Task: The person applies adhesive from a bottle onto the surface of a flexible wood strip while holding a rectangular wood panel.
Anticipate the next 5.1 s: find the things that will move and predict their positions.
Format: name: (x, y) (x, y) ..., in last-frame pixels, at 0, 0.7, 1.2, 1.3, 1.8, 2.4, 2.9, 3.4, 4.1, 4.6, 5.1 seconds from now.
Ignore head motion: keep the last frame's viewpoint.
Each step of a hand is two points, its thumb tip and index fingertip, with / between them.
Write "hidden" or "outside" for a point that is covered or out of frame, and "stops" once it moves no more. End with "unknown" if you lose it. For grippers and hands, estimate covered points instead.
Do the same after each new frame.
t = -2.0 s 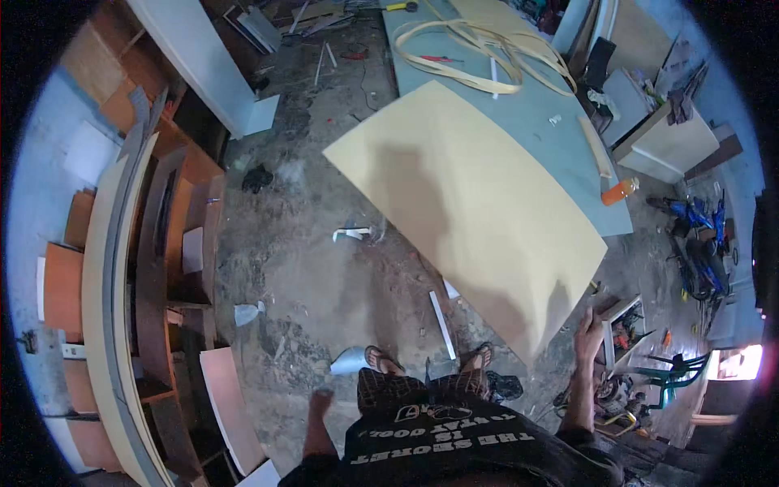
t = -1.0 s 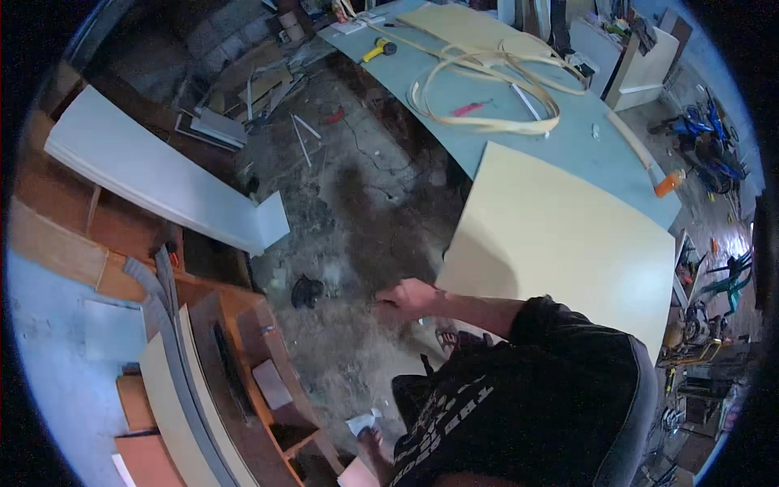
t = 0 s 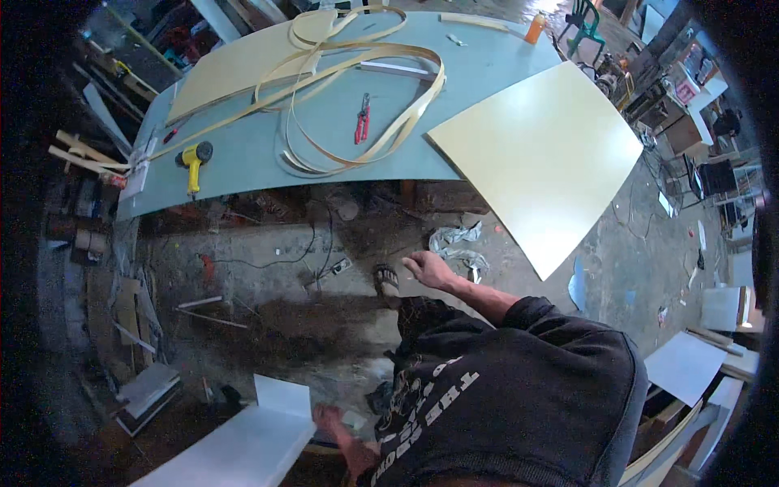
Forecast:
cream rectangular wood panel: (542, 156) (542, 156) (542, 156) (542, 156) (531, 154) (529, 156) (528, 167) (511, 170) (513, 171) (524, 164) (513, 156)
left hand: (326, 395)/(325, 392) (347, 238)/(350, 228) (419, 209)/(422, 206) (437, 206)/(436, 207) (480, 210)/(477, 217) (498, 228)/(493, 230) (468, 236)/(464, 234) (436, 224)/(425, 222) (390, 229)/(390, 229) (406, 195)/(402, 195) (334, 253)/(326, 250)
right hand: (404, 261)/(413, 265) (479, 278)/(482, 280) (511, 327)/(514, 330) (539, 309)/(538, 313) (572, 235)/(565, 235) (572, 232)/(570, 235) (553, 249)/(548, 250) (527, 258)/(521, 257) (556, 235)/(547, 233) (562, 244)/(553, 239) (536, 280)/(528, 287)

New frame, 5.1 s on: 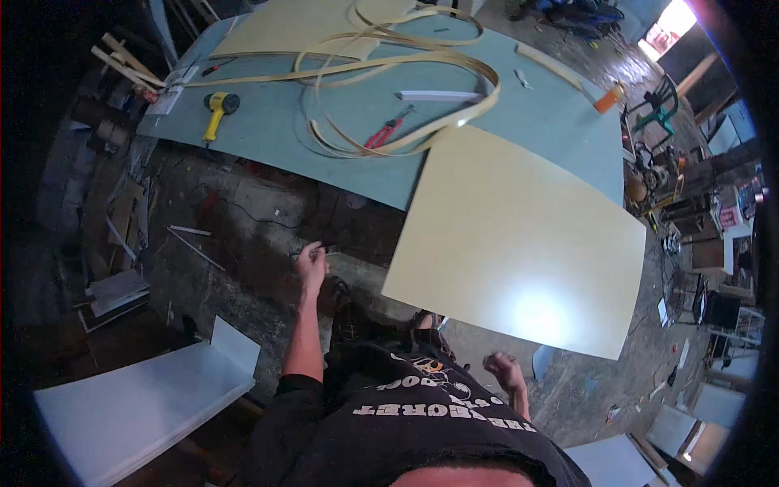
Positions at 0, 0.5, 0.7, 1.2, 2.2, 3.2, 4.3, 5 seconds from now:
long flexible wood strip: (389, 61) (389, 61) (389, 61) (413, 55) (382, 65) (408, 53) (389, 50) (410, 59)
left hand: (325, 249)/(320, 241) (299, 241)/(295, 225) (306, 199)/(306, 178) (363, 126)/(348, 121) (287, 91)/(284, 91) (259, 71)/(261, 72) (368, 129)/(377, 122) (348, 127)/(358, 121)
right hand: (499, 354)/(490, 355) (399, 210)/(404, 205) (401, 170)/(412, 160) (395, 159)/(394, 157) (491, 13)/(479, 19) (594, 60)/(576, 50) (464, 96)/(452, 71) (470, 133)/(443, 130)

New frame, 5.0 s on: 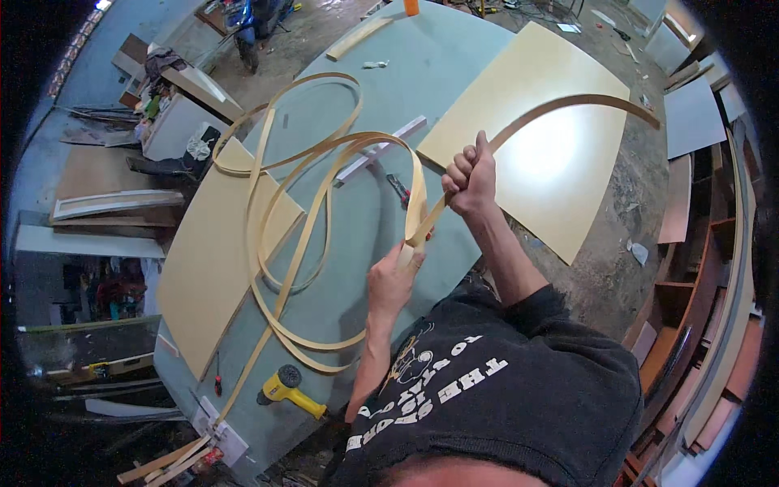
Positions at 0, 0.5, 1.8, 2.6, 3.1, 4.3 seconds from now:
long flexible wood strip: (335, 164) (314, 186) (297, 188) (267, 246) (291, 360) (365, 218)
left hand: (423, 254)/(410, 243) (358, 309)/(347, 299) (211, 443)/(209, 439) (175, 427)/(175, 426) (196, 392)/(194, 391) (503, 279)/(487, 254)
right hand: (486, 133)/(473, 157) (579, 41)/(566, 49) (590, 27)/(590, 31) unknown

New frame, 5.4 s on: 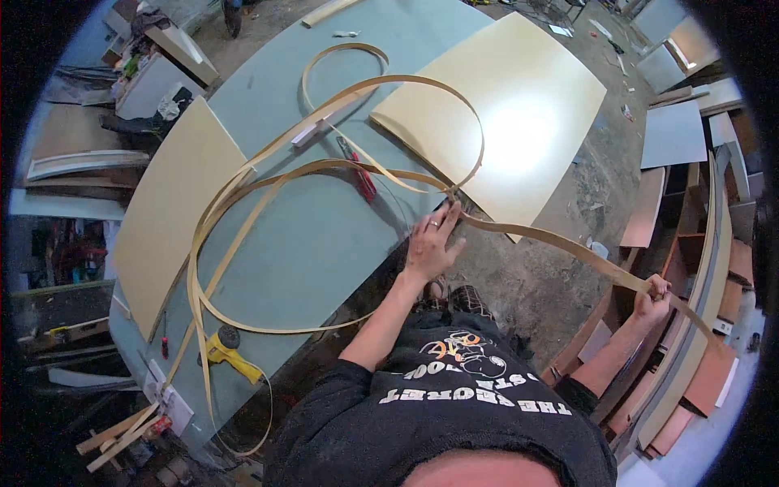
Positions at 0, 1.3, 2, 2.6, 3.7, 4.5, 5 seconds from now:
long flexible wood strip: (292, 174) (333, 149) (284, 190) (270, 193) (195, 258) (198, 251) (192, 258)
left hand: (462, 239)/(456, 200) (157, 19)/(151, 30) (408, 108)/(409, 98) (380, 197)/(383, 203) (155, 342)/(152, 346) unknown
right hand: (671, 288)/(669, 288) (650, 243)/(647, 242) (620, 337)/(614, 336) (604, 265)/(600, 262) (642, 136)/(637, 133) unknown

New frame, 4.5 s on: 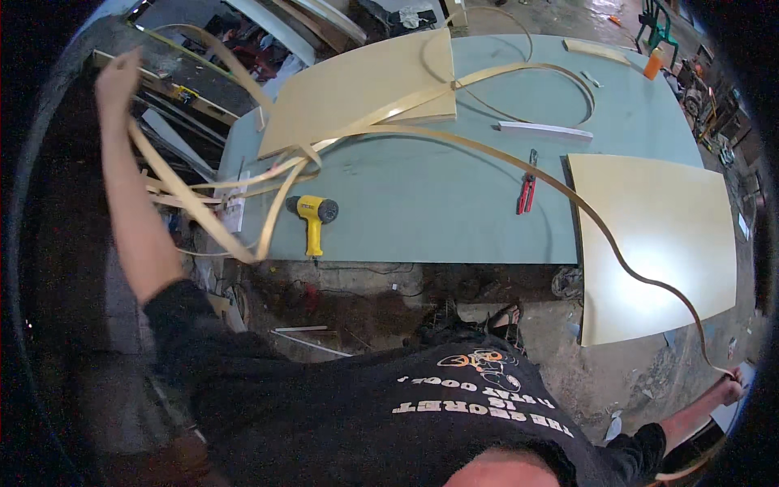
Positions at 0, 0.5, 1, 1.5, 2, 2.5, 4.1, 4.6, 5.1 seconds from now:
long flexible wood strip: (371, 128) (367, 127) (368, 119) (393, 125) (395, 126) (371, 98) (375, 100) (413, 128) (429, 163)
left hand: (141, 49)/(134, 59) (509, 230)/(498, 217) (495, 261)/(488, 227) (293, 159)/(298, 158) (372, 133)/(371, 147) (365, 88)/(373, 96) (255, 91)/(264, 100) (287, 83)/(292, 92) (342, 99)/(337, 86)

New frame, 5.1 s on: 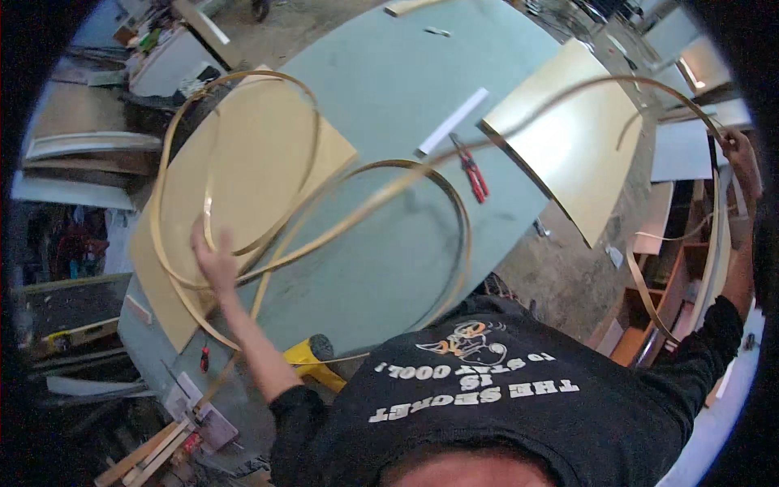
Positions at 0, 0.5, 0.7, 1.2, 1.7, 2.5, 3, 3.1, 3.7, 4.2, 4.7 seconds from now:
long flexible wood strip: (353, 219) (483, 136) (560, 153) (612, 188) (637, 218) (677, 316) (623, 279) (642, 297) (619, 310) (654, 327) (649, 321)
left hand: (225, 230)/(204, 218) (581, 139)/(578, 90) (601, 157)/(597, 131) (535, 188)/(521, 174) (483, 195)/(475, 191) (463, 216)/(464, 171) (655, 314)/(658, 303) (656, 319)/(654, 315) (659, 330)/(652, 331) (615, 333)/(605, 335) (579, 349)/(571, 350)
right hand: (719, 148)/(724, 138) (700, 191)/(701, 185) (685, 217)/(685, 208) (728, 276)/(723, 271) (705, 407)/(705, 401) (728, 388)/(729, 384) (726, 330)/(726, 329) (728, 335)/(728, 335) (716, 332)/(715, 331) (704, 311)/(704, 303) (696, 293)/(696, 286)

